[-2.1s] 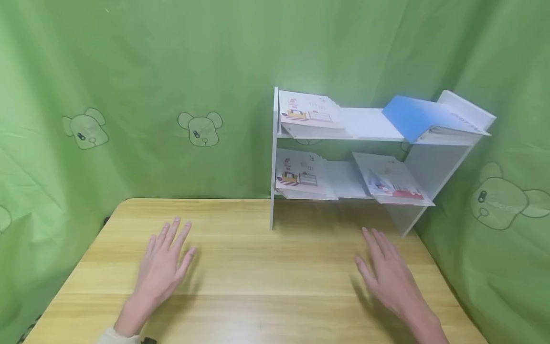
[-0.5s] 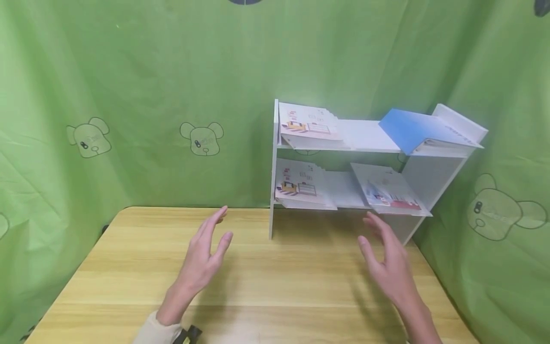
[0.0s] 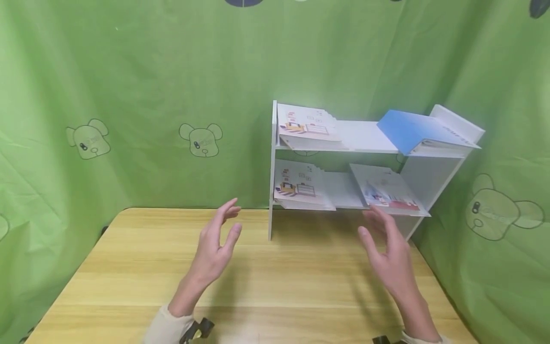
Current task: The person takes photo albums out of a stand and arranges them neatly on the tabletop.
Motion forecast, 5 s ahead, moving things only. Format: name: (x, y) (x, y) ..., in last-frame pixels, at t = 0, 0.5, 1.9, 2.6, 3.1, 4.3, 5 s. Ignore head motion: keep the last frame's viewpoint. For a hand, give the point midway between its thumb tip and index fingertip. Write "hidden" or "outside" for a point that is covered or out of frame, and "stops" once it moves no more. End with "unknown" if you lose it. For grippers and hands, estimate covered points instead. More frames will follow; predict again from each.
left hand: (253, 211) (261, 205) (280, 177) (285, 161) (288, 153) (294, 138) (294, 142)
right hand: (377, 218) (378, 207) (371, 180) (370, 167) (369, 158) (364, 145) (363, 143)

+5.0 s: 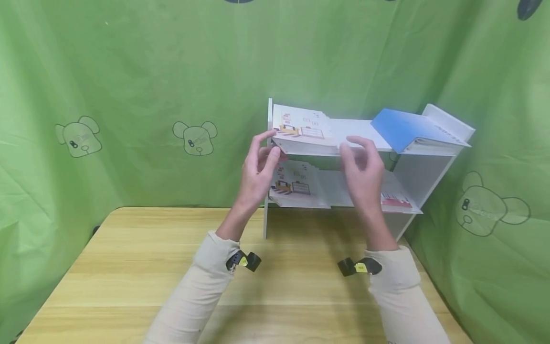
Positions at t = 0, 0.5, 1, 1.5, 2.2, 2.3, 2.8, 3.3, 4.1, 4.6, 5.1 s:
stack of white illustrated photo albums: (304, 128) (304, 128) (305, 128) (306, 126) (308, 130) (308, 130) (310, 135) (310, 142) (311, 154) (309, 163) (310, 172)
left hand: (290, 140) (289, 138) (289, 140) (289, 145) (290, 149) (289, 149) (291, 156) (290, 165) (291, 176) (290, 185) (292, 195)
right hand: (358, 142) (355, 141) (352, 144) (352, 147) (351, 152) (351, 152) (352, 158) (351, 163) (351, 173) (350, 182) (349, 190)

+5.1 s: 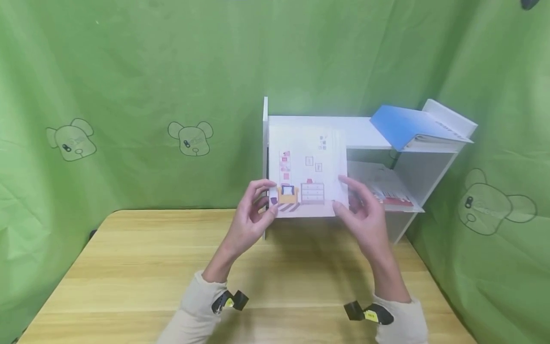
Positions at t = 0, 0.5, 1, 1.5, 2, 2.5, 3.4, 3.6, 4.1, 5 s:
stack of white illustrated photo albums: (308, 172) (308, 180) (307, 190) (304, 197) (303, 202) (300, 207) (289, 215) (285, 216) (278, 217) (269, 218)
left hand: (289, 196) (290, 205) (289, 215) (285, 222) (284, 227) (281, 229) (271, 237) (268, 237) (262, 236) (252, 236)
right hand: (348, 190) (349, 198) (348, 207) (345, 213) (342, 218) (340, 223) (328, 231) (326, 231) (317, 232) (307, 234)

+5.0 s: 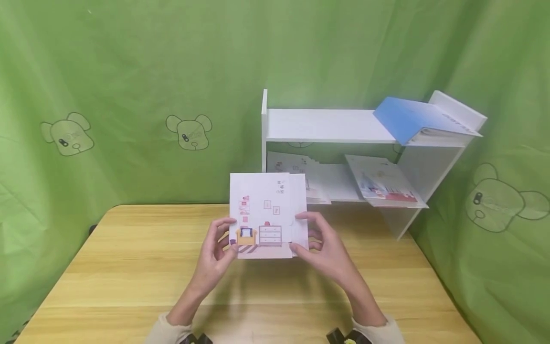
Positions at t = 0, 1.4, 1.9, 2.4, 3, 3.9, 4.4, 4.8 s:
stack of white illustrated photo albums: (268, 215) (247, 218) (242, 215) (231, 210) (221, 205) (210, 204) (207, 204) (205, 202)
left hand: (251, 233) (229, 234) (223, 231) (213, 226) (202, 221) (192, 218) (188, 217) (187, 217)
right hand: (307, 231) (285, 234) (279, 232) (269, 225) (259, 221) (249, 220) (246, 218) (243, 216)

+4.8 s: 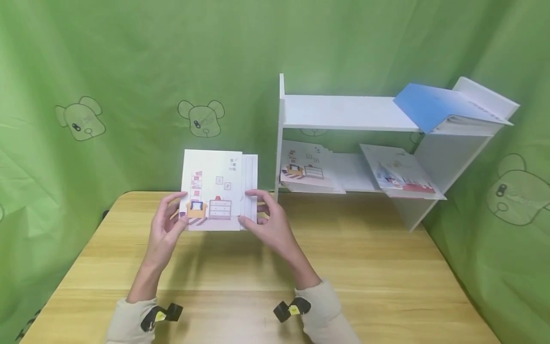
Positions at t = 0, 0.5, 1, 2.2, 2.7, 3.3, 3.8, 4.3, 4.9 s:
stack of white illustrated photo albums: (218, 190) (214, 189) (206, 186) (198, 190) (199, 191) (197, 192) (196, 196) (195, 199) (198, 203)
left hand: (200, 205) (201, 204) (193, 201) (184, 203) (187, 203) (185, 205) (185, 207) (186, 209) (188, 211)
right hand: (257, 206) (253, 202) (247, 200) (237, 203) (239, 203) (235, 206) (235, 208) (233, 211) (234, 215)

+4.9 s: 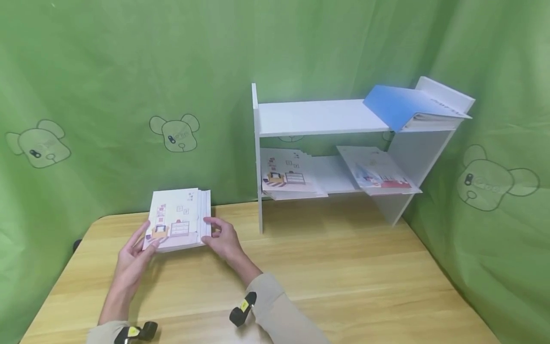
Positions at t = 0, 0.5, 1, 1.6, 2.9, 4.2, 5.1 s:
stack of white illustrated photo albums: (178, 220) (177, 221) (179, 225) (179, 226) (178, 230) stops
left hand: (168, 229) (168, 230) (170, 232) (170, 233) (170, 238) (170, 241) (179, 236)
right hand: (218, 228) (217, 230) (218, 233) (217, 234) (218, 242) (218, 243) (226, 235)

